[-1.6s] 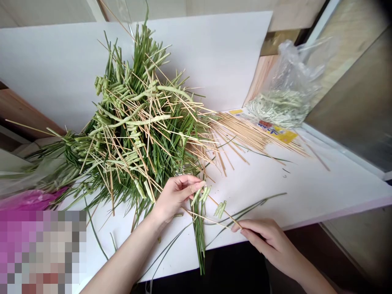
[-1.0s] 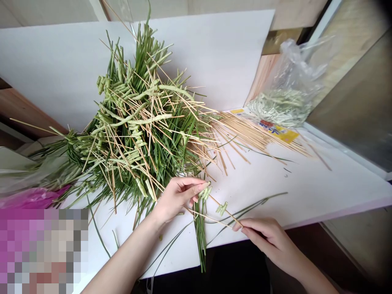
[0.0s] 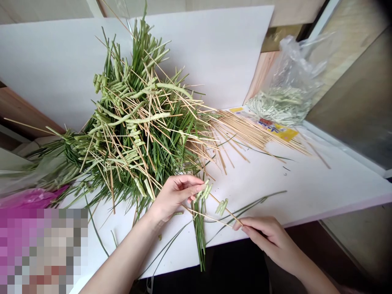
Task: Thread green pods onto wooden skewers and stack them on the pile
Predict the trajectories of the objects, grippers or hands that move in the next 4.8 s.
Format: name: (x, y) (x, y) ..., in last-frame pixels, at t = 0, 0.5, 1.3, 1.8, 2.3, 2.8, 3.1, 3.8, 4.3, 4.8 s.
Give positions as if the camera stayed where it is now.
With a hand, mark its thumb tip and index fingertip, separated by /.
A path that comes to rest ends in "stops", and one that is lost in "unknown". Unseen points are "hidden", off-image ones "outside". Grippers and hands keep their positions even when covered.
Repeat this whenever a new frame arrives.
right hand: (243, 224)/(236, 233) (243, 224)/(236, 234) (243, 224)/(237, 235) (243, 225)/(237, 236) (243, 225)/(242, 241) (243, 224)/(243, 241) (243, 224)/(243, 241) (243, 224)/(243, 241) (242, 224)/(241, 239) (242, 222)/(239, 236)

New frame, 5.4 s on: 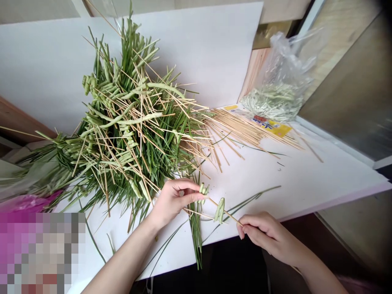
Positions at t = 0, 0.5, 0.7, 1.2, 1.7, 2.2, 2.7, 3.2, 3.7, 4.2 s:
left hand: (209, 196)/(203, 196) (209, 195)/(201, 200) (209, 197)/(204, 199) (210, 194)/(197, 202) (210, 197)/(203, 202) (210, 200)/(202, 202) (210, 199)/(201, 201) (210, 197)/(197, 203) (211, 199)/(200, 203) (211, 202)/(201, 205)
right hand: (240, 224)/(244, 243) (248, 219)/(239, 226) (249, 220)/(247, 236) (251, 213)/(244, 215) (247, 217)/(243, 227) (247, 221)/(244, 237) (248, 217)/(242, 227) (247, 218)/(238, 222) (244, 219)/(240, 229) (243, 223)/(244, 245)

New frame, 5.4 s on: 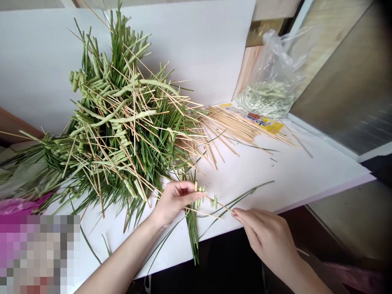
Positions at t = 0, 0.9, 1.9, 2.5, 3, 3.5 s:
wooden skewer threaded with green pod pieces: (219, 204) (231, 192) stops
short green pod piece: (196, 186) (214, 175) (213, 177) stops
short green pod piece: hidden hidden hidden (173, 160) (181, 167) (188, 185)
left hand: (208, 195)/(198, 201) (174, 163)/(198, 176) (175, 170)/(171, 157) (161, 163)/(175, 161) (173, 169)/(181, 170) (192, 183)/(186, 192)
right hand: (241, 213)/(235, 218) (240, 203)/(238, 219) stops

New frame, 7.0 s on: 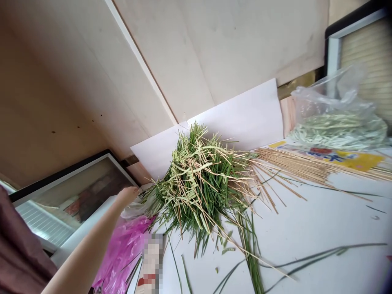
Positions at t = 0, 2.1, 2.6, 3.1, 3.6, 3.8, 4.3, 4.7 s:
long green bean pod: hidden hidden (135, 193) (226, 226) (243, 253) (251, 263) (264, 284) (262, 280)

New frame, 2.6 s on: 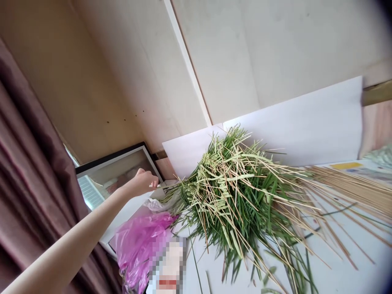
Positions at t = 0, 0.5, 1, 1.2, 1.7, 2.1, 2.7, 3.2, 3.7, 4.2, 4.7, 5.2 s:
long green bean pod: (167, 186) (276, 258) outside outside outside outside outside outside outside outside outside outside
left hand: (161, 189)/(159, 189) (259, 275)/(262, 279) outside outside outside outside outside outside outside outside (277, 285)/outside (277, 284)/(283, 289)

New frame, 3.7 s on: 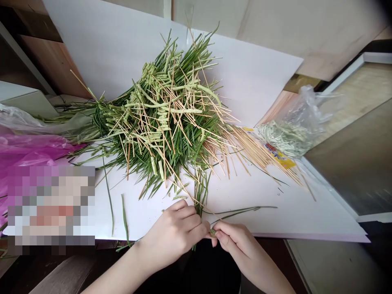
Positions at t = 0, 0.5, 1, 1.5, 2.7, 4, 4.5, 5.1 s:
long green bean pod: (212, 233) (212, 227) (251, 204) (216, 218) (208, 234) (222, 219) (223, 220) hidden
left hand: (209, 230)/(207, 229) (212, 219)/(201, 244) (184, 198)/(180, 206) (185, 198)/(187, 200) (208, 235)/(201, 240) (182, 204)/(177, 207) (170, 188)/(168, 190) (154, 182)/(155, 187)
right hand: (217, 227)/(218, 247) (219, 222)/(215, 228) (255, 205)/(247, 202) (218, 220)/(212, 204) (207, 227)/(218, 250) (227, 220)/(223, 225) (220, 222)/(215, 223) (206, 189)/(200, 187)

